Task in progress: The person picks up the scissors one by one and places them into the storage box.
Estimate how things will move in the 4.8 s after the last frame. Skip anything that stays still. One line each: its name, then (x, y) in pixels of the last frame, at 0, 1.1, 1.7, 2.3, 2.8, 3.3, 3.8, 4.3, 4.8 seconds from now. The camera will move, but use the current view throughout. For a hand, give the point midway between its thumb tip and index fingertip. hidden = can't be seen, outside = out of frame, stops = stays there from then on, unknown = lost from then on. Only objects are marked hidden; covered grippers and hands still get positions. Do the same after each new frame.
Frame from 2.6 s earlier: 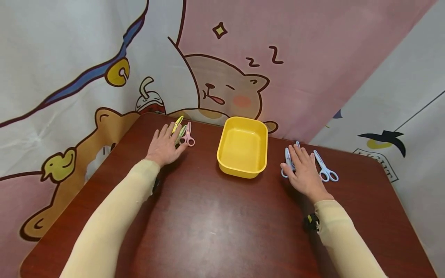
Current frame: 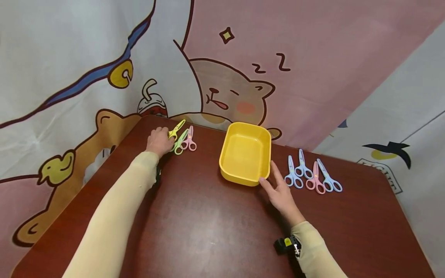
yellow scissors: (176, 130) (174, 131) (170, 132) (169, 131) (172, 132) (178, 133) (185, 132) (190, 133) (199, 136)
left hand: (174, 136) (171, 138) (168, 138) (167, 134) (171, 135) (176, 135) (182, 136) (189, 135) (195, 137)

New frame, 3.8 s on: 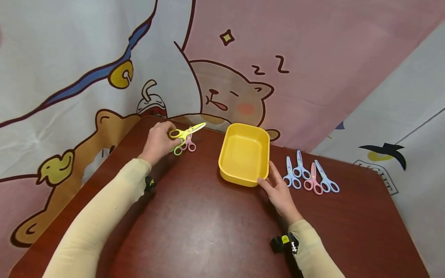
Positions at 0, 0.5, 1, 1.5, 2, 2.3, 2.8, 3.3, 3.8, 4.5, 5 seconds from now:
yellow scissors: (186, 133) (191, 133) (200, 136) (209, 139) (218, 143) (222, 145) (228, 147) (235, 153) (237, 158) (240, 164) (240, 168)
left hand: (182, 136) (189, 136) (195, 137) (204, 141) (213, 143) (217, 144) (225, 146) (231, 150) (236, 154) (240, 160) (240, 165)

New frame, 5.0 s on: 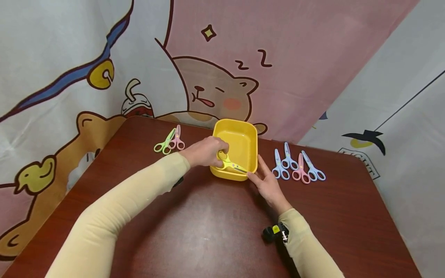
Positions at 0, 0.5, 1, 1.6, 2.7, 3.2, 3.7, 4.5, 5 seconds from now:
green scissors: (165, 143) (165, 143) (165, 143) (165, 143) (165, 143) (165, 143) (165, 143) (165, 143) (176, 139)
left hand: (229, 161) (229, 163) (227, 164) (228, 158) (216, 152) (206, 150) (193, 148) (178, 146) (174, 147)

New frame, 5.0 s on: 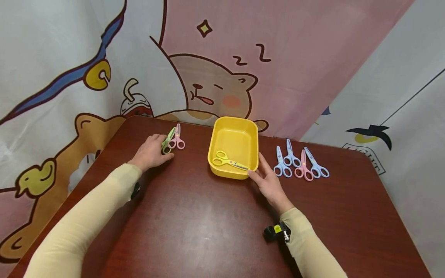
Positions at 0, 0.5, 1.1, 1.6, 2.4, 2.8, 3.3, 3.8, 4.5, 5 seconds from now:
green scissors: (168, 141) (166, 141) (165, 140) (164, 140) (169, 137) (178, 134) (183, 133) (193, 130) (205, 128) (214, 128)
left hand: (174, 146) (174, 145) (174, 144) (171, 145) (174, 144) (180, 142) (185, 139) (190, 138) (197, 138) (204, 137)

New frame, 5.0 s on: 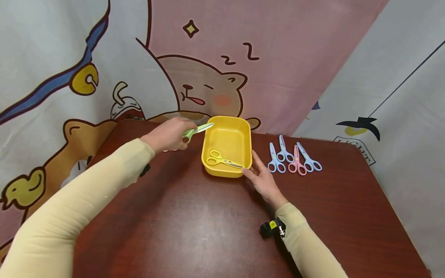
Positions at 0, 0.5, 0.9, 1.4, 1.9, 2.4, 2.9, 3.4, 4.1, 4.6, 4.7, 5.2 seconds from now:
green scissors: (195, 130) (205, 131) (209, 132) (216, 134) (222, 137) (227, 139) (229, 141) (229, 145) (227, 153) (226, 155) stops
left hand: (196, 138) (206, 139) (210, 139) (216, 139) (222, 142) (228, 145) (230, 146) (232, 149) (231, 153) (231, 153) (231, 152) (231, 148)

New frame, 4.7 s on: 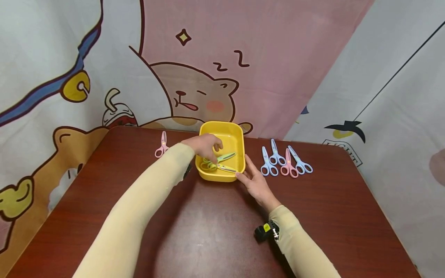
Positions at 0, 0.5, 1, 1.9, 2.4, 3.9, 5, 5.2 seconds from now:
left hand: (225, 156) (224, 151) (218, 147) (203, 144) (190, 145) (172, 150) (175, 151) (175, 151)

